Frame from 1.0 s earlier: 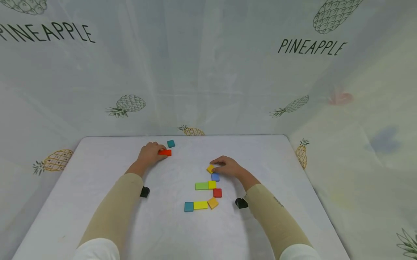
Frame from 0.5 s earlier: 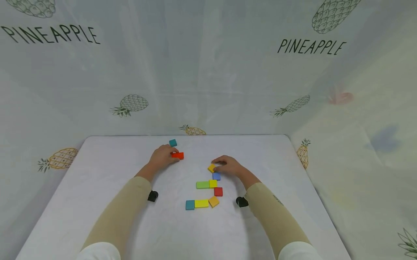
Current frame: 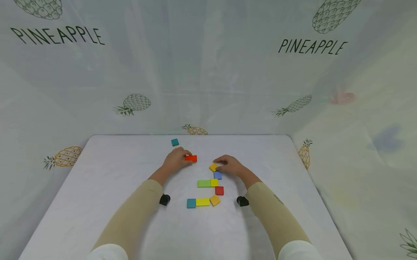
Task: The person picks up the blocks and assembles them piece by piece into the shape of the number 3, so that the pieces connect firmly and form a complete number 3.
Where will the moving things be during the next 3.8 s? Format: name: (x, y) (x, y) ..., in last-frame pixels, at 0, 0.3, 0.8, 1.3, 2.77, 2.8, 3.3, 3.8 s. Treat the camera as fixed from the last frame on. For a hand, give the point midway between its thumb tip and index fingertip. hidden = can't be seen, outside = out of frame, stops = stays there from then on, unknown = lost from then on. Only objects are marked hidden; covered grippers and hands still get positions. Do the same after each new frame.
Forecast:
red rectangular block: (191, 158) (197, 159) (203, 163) stops
left hand: (192, 161) (198, 162) (204, 166) (204, 167) (200, 166) (200, 166) (200, 165) (187, 156)

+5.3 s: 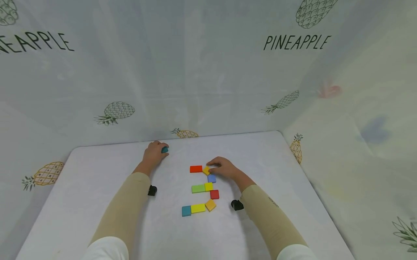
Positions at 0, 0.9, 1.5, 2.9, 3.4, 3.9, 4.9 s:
teal square block: (165, 149) (166, 153) (172, 161) (185, 169) stops
left hand: (166, 152) (168, 155) (176, 163) (188, 170) stops

